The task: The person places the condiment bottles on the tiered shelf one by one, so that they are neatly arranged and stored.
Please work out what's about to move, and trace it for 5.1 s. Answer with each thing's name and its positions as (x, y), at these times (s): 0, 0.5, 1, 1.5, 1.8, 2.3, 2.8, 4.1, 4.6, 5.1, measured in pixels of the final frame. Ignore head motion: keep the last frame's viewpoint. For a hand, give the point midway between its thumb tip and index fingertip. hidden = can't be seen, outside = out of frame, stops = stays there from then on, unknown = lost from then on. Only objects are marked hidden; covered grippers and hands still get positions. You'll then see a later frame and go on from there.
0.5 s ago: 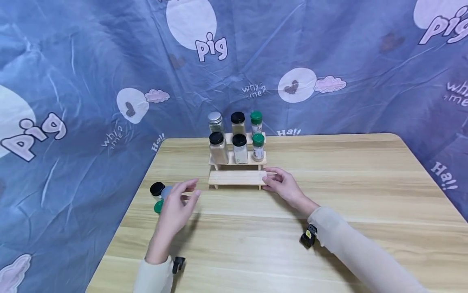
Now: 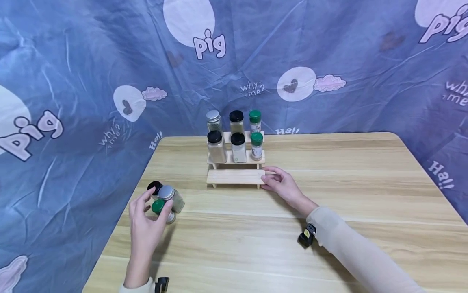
small green-capped spice bottle: (164, 212) (165, 210) (173, 213) (212, 191) (239, 179) (260, 170) (258, 169) stops
left hand: (164, 197) (166, 205) (175, 208) (217, 188) (246, 175) (269, 165) (267, 166) (176, 172) (177, 180) (180, 186)

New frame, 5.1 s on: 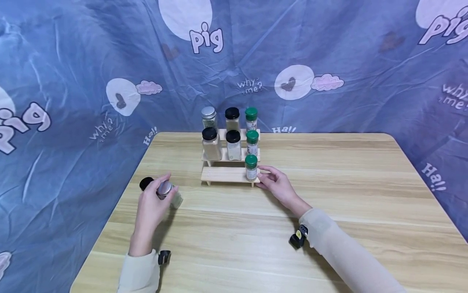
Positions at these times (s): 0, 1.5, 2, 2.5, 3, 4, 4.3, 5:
silver-capped glass spice jar: (169, 194) (225, 174) (233, 169) stops
black-capped glass spice jar: (147, 185) (147, 185) (147, 185) (147, 185) (147, 185) (154, 190) (155, 190) (187, 174)
left hand: (174, 183) (232, 165) (242, 162) (245, 161) (221, 157) (152, 189) (154, 190) (186, 173)

